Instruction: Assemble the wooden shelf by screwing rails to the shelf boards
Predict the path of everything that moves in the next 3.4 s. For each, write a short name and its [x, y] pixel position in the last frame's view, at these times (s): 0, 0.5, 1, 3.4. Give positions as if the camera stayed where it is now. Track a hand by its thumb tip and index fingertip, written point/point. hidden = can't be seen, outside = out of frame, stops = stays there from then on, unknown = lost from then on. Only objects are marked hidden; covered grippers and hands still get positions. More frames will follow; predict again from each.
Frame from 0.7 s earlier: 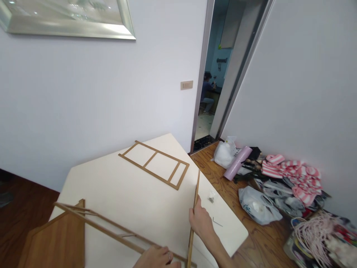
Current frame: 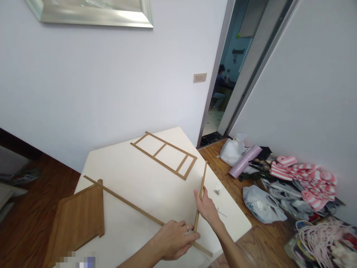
wooden shelf board: [200, 197] [200, 198] [201, 198] [195, 204]
left hand: [191, 246]/[198, 236] [192, 246]/[196, 238] [193, 246]/[195, 239] [185, 244]/[186, 237]
right hand: [196, 189]/[203, 187] [213, 206]/[213, 207] [209, 203]/[207, 204] [207, 226]/[208, 234]

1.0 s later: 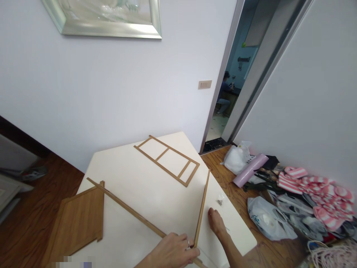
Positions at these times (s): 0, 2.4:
wooden shelf board: [202, 208] [196, 214]
left hand: [192, 261]/[194, 254] [184, 258]/[185, 251]
right hand: [211, 214]/[209, 214] [207, 240]/[209, 248]

